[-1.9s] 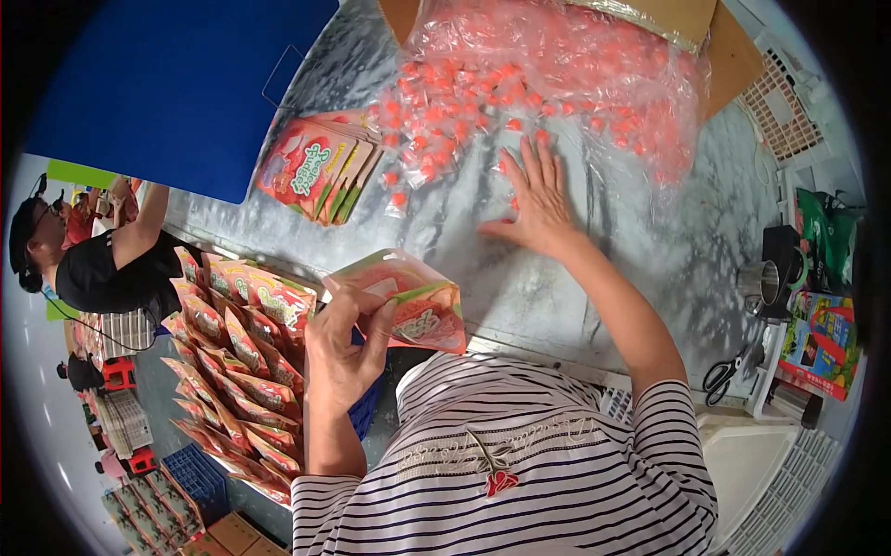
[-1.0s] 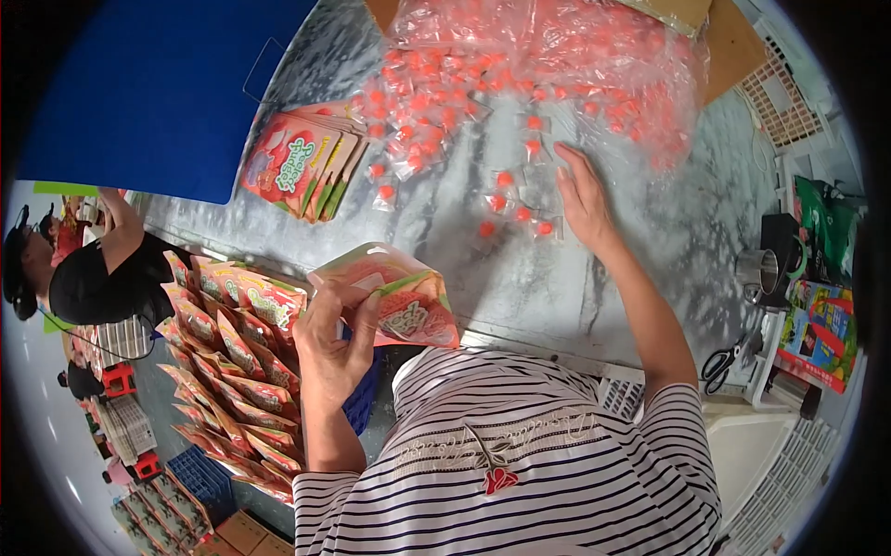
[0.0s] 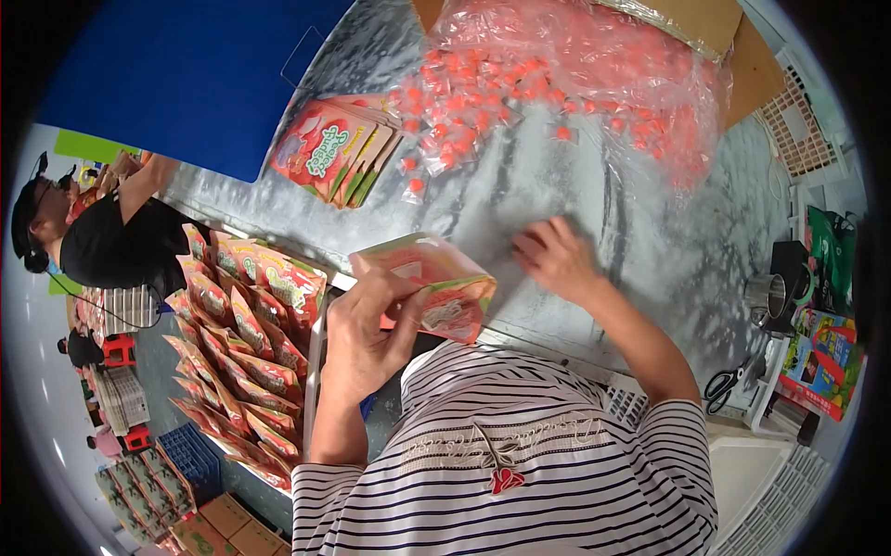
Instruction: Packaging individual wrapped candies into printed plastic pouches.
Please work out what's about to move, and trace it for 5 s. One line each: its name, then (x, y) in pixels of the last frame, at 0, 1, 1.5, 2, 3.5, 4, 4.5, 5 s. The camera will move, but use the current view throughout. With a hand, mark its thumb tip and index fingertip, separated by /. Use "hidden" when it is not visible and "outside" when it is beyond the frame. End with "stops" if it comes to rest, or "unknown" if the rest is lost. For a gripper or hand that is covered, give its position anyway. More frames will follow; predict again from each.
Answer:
red printed Peeled Fudge pouch: (434, 289) (489, 276) (476, 307) (479, 324) (483, 299) (479, 304) (443, 309) (369, 263)
left hand: (419, 296)/(414, 291) (504, 285)/(513, 271) (478, 317)/(486, 254) (481, 302)/(492, 271) (434, 262)/(444, 267) (459, 273)/(465, 270) (416, 280)/(417, 264) (278, 284)/(273, 270)
right hand: (522, 259)/(516, 239) (542, 258)/(535, 233) (534, 340)/(525, 341) (526, 365)/(518, 323) (531, 246)/(517, 239) (500, 266)/(487, 252) (467, 268)/(456, 253) (392, 224)/(382, 206)

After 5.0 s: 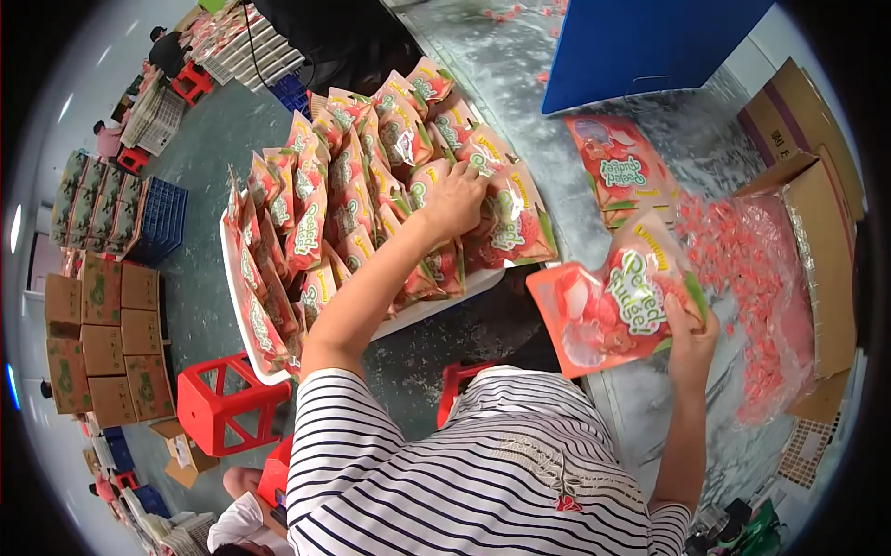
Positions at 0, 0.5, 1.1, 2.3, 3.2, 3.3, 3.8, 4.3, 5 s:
red printed Peeled Fudge pouch: (622, 296) (551, 196) (488, 205) hidden hidden hidden hidden hidden hidden
red printed Peeled Fudge pouch: (620, 164) (620, 164) (617, 161) (626, 335) (636, 369) (627, 363) (624, 363) (624, 369) (617, 385)
handful of wrapped red candies: hidden hidden hidden hidden hidden hidden (683, 259) (667, 340) (654, 351)
left hand: (472, 200)/(479, 185) (399, 192)/(414, 182) (458, 194)/(480, 178) (614, 394)/(643, 368) (607, 400)/(626, 394) (611, 404)/(633, 400) (601, 375)/(616, 361) (603, 370)/(614, 361) (598, 374)/(603, 363)
right hand: (669, 298)/(666, 276) (593, 200)/(595, 179) (591, 201)/(603, 188) (654, 366)/(648, 371) (653, 384)/(651, 378) (650, 364)/(648, 356) (662, 266)/(673, 244) (648, 356)/(658, 330) (633, 358)/(669, 322)

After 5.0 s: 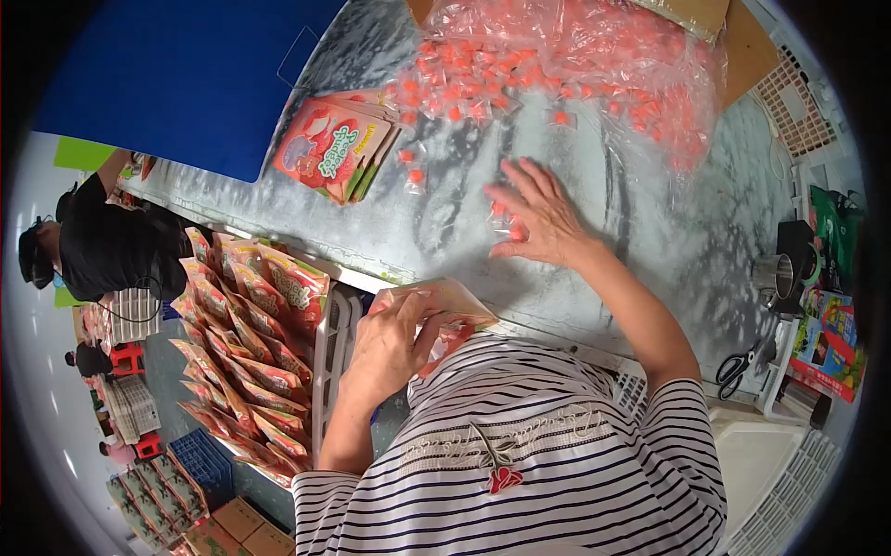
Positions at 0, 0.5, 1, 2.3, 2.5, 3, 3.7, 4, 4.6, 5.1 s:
red printed Peeled Fudge pouch: (443, 320) (448, 304) (439, 284) (432, 301) (416, 307) (403, 302) (430, 311) (435, 312) (440, 314) (442, 308)
handful of wrapped red candies: (510, 222) (560, 219) (497, 241) hidden hidden hidden hidden hidden hidden hidden
handful of wrapped red candies: hidden hidden hidden hidden hidden (428, 134) (510, 215) stops
left hand: (435, 319)/(428, 308) (452, 299)/(449, 280) (480, 300)/(469, 284) (455, 312)/(444, 301) (419, 304)/(411, 297) (413, 302)/(399, 296) (436, 317)/(428, 309) (437, 315)/(428, 311) (442, 317)/(432, 310) (444, 316)/(436, 304)
right hand: (498, 248)/(491, 187) (539, 207)/(544, 209) (482, 236)/(476, 234) (475, 264)/(471, 264) (434, 200)/(437, 155) (446, 148)/(436, 121) (551, 172)/(541, 143) (564, 195)/(561, 166) (558, 213)/(543, 185) (591, 225)/(585, 202)

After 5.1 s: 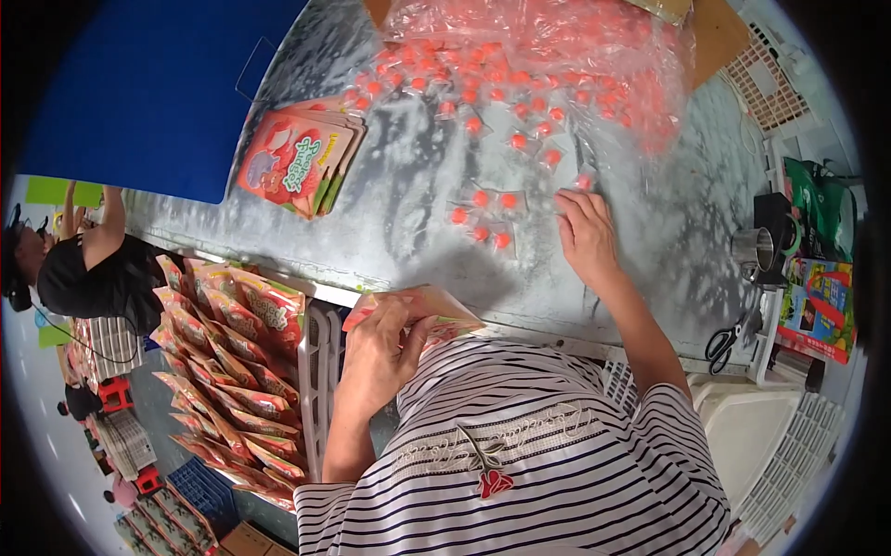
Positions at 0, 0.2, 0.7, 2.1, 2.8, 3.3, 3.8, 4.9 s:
red printed Peeled Fudge pouch: (425, 317) (424, 318) (426, 317) (469, 265) (484, 257) (447, 256) (452, 253) (460, 251)
handful of wrapped red candies: (486, 218) (486, 218) (486, 218) (530, 233) hidden hidden hidden hidden
handful of wrapped red candies: (554, 158) (554, 158) (554, 158) (554, 158) (554, 158) (549, 156) (541, 178) (531, 200)
left hand: (427, 324)/(418, 313) (428, 327)/(420, 316) (434, 325)/(422, 317) (523, 281)/(521, 264) (490, 281)/(500, 263) (436, 255)/(426, 254) (442, 256)/(435, 248) (473, 269)/(464, 262)
right hand: (568, 218)/(561, 195) (538, 241)/(536, 213) (509, 273)/(518, 200) (521, 216)/(534, 225) (522, 225)/(509, 181) (520, 181)/(554, 126) (534, 197)/(538, 171) (515, 200)/(514, 195)

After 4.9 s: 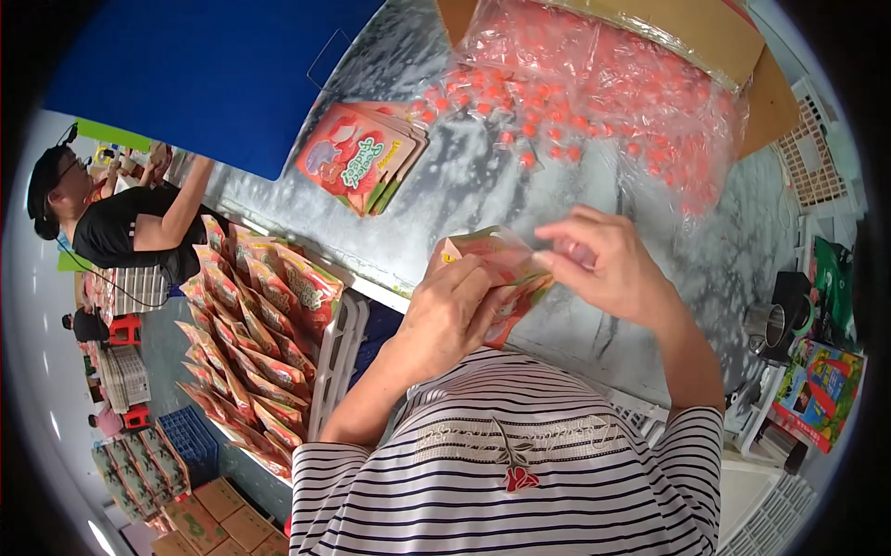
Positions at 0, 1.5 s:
red printed Peeled Fudge pouch: (494, 278) (508, 321)
left hand: (502, 295)/(495, 288) (490, 325)/(505, 285)
right hand: (550, 244)/(551, 239) (518, 360)/(511, 324)

